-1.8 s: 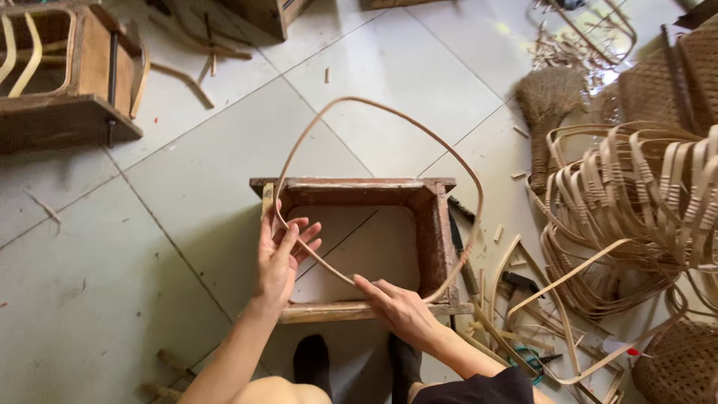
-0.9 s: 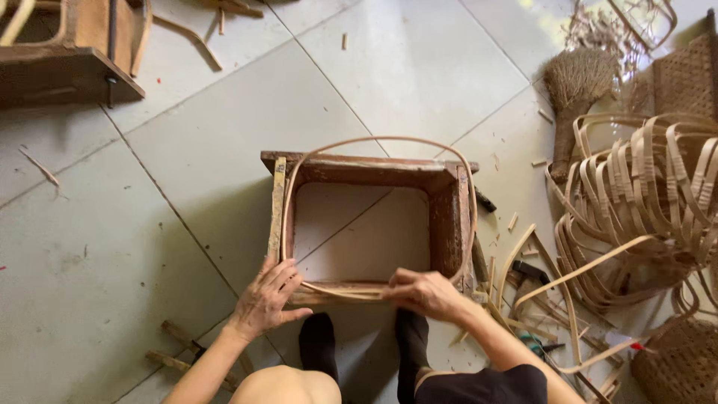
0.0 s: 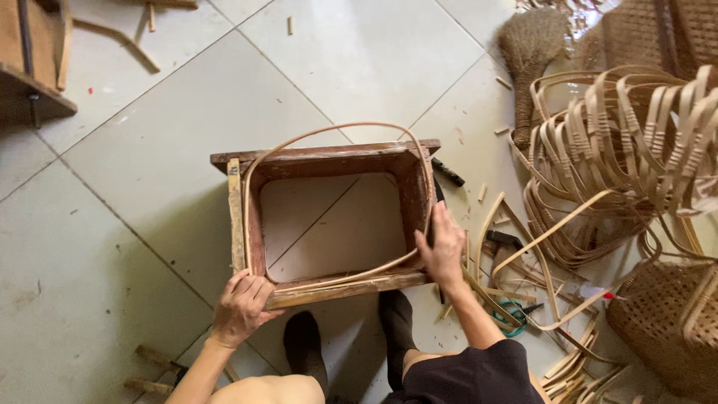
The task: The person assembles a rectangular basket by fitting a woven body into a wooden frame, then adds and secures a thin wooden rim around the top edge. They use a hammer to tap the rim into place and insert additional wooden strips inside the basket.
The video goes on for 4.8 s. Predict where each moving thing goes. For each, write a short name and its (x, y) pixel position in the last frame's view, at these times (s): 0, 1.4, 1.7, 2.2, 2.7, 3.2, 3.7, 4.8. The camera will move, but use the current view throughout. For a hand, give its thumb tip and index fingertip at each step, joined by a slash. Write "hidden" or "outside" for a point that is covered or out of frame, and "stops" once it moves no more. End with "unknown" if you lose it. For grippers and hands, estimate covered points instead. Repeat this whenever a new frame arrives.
thin bamboo rim hoop: (339, 208) (328, 237) (325, 240) (332, 237) (330, 225) (332, 226) stops
left hand: (280, 311)/(271, 284) (279, 334)/(262, 311) (277, 338)/(256, 318) (287, 332)/(266, 312) (292, 324)/(267, 299) (247, 183)/(231, 184) (250, 183)/(229, 190) (347, 180)/(340, 174)
right hand: (419, 232)/(441, 203) (422, 306)/(411, 288) (415, 305)/(425, 302) (424, 324)/(412, 292) (340, 141)/(313, 127) (341, 154)/(316, 148) (345, 179)/(326, 173) (424, 168)/(412, 136)

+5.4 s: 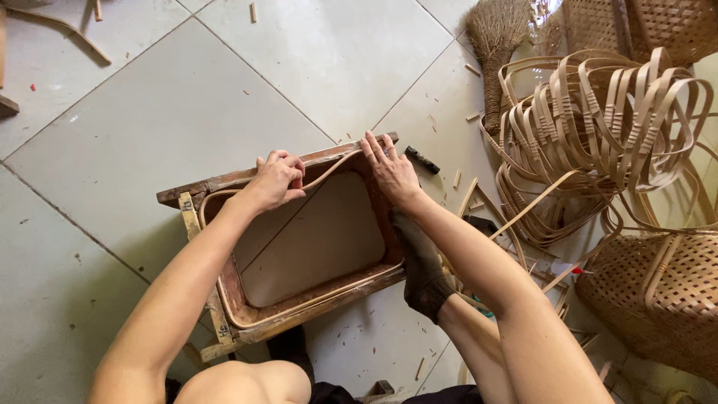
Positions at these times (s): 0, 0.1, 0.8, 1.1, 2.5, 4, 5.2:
thin bamboo rim hoop: (303, 238) (303, 237) (300, 240) (297, 246) (311, 215) (317, 218) (315, 206)
rectangular wooden mold frame: (298, 242) (299, 242) (298, 241) (295, 244) (313, 225) (316, 223) (312, 211)
left hand: (304, 198)/(294, 191) (304, 202)/(296, 194) (307, 187)/(297, 182) (303, 192)/(293, 187) (327, 161)/(304, 147) (212, 189)/(209, 178) (304, 299)/(307, 264)
right hand: (381, 163)/(359, 130) (380, 163)/(358, 129) (403, 201)/(397, 163) (454, 266)/(444, 246) (312, 282)/(317, 271) (304, 166)/(297, 160) (401, 262)/(393, 247)

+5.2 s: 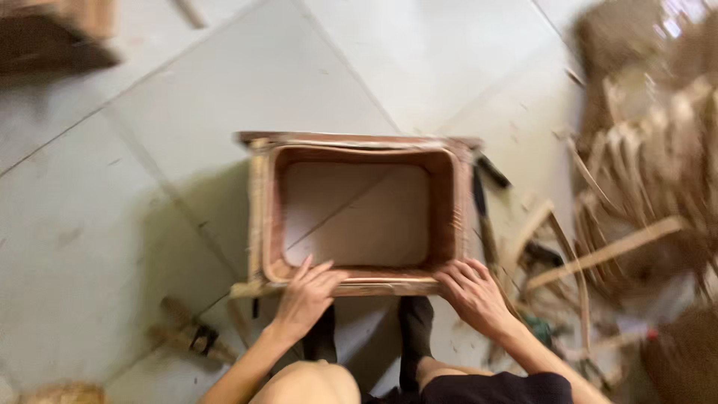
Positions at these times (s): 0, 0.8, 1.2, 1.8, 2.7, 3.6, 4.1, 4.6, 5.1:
woven bamboo basket body: hidden outside outside (355, 193) (333, 203) (369, 234) (313, 185) (357, 229) (377, 218)
left hand: (336, 303)/(346, 270) outside outside (365, 298)/(422, 254) (318, 250)/(331, 233) (351, 209)/(357, 194) (137, 229)/(104, 207) (206, 239)/(221, 194) (304, 207)/(287, 188)
right hand: (444, 291)/(439, 273) (413, 255)/(414, 237) (446, 285)/(443, 264) (536, 177)/(556, 132) (350, 163)/(342, 148) (380, 225)/(386, 208) (368, 181)/(358, 182) (374, 215)/(364, 209) (382, 217)/(380, 217)

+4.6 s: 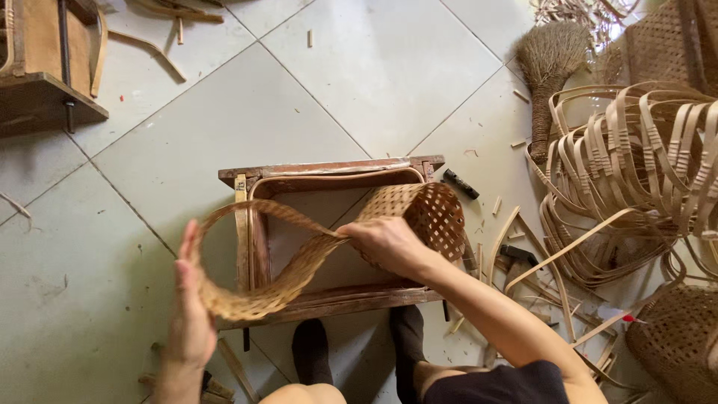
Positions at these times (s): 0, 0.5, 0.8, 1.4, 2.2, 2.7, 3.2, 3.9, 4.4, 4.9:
woven bamboo basket body: (331, 247) (350, 238) (345, 237) (345, 230) (334, 231) (335, 238) (342, 235) (342, 238) (346, 234) (347, 229)
left hand: (180, 270)/(193, 227) (277, 233)/(259, 218) (279, 222)/(258, 228) (322, 229)/(327, 219) (331, 236)/(335, 232) (360, 275)/(355, 249) (265, 186)/(256, 152) (377, 309)/(365, 270) (379, 310)/(370, 280) (366, 285)/(360, 262)
right hand: (346, 233)/(336, 228) (355, 236)/(353, 236) (337, 231)/(338, 233) (339, 232)/(338, 225) (416, 246)/(411, 222) (419, 243)/(419, 221) (352, 202)/(334, 185) (424, 176)/(415, 146) (421, 180)/(414, 147) (416, 178)/(409, 146)

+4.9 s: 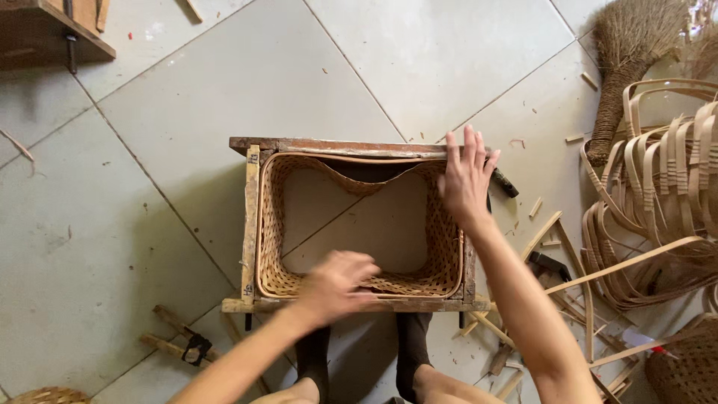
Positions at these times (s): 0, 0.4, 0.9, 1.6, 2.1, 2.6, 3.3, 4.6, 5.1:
woven bamboo basket body: (360, 228) (360, 231) (363, 230) (350, 233) (347, 237) (343, 238) (349, 237) (346, 239) (340, 238)
left hand: (374, 294)/(371, 267) (260, 295)/(274, 290) (261, 291)/(269, 289) (360, 207)/(364, 151) (386, 188)/(368, 142) (380, 183)/(362, 149) (382, 175)/(365, 146) (383, 172)/(370, 142) (339, 327)/(353, 298)
right hand: (448, 175)/(446, 137) (343, 304)/(333, 284) (347, 302)/(335, 279) (352, 222)/(348, 209) (352, 194)/(345, 180) (375, 259)/(396, 251) (382, 171)/(383, 158) (350, 204)/(342, 195) (330, 290)/(326, 282)

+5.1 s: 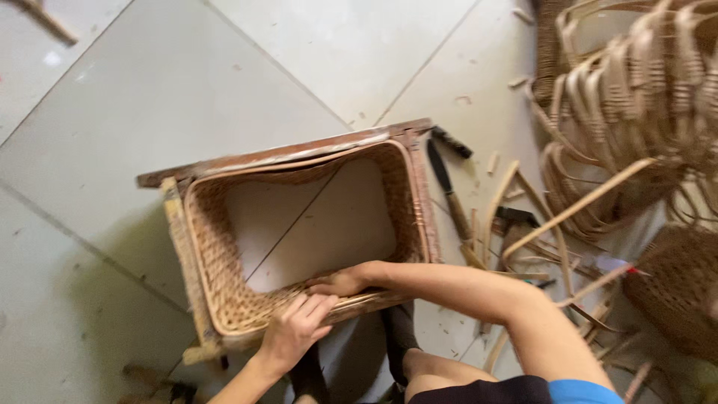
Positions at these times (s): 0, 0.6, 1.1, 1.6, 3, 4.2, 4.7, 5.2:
long bent bamboo strip: (589, 219) (589, 219) (589, 219) (589, 219) (603, 235) (316, 222) stops
left hand: (323, 331)/(330, 298) (320, 317)/(321, 301) (315, 312)/(318, 301) (321, 314)/(316, 302) (303, 333)/(306, 301) (350, 276)/(352, 267) (342, 283)/(347, 272) (334, 262)/(335, 253)
right hand: (307, 294)/(303, 285) (347, 321)/(343, 300) (352, 314)/(335, 301) (335, 316)/(332, 301) (541, 226)/(563, 227) (377, 144)/(373, 139) (362, 140)/(370, 137) (402, 161)/(388, 151)

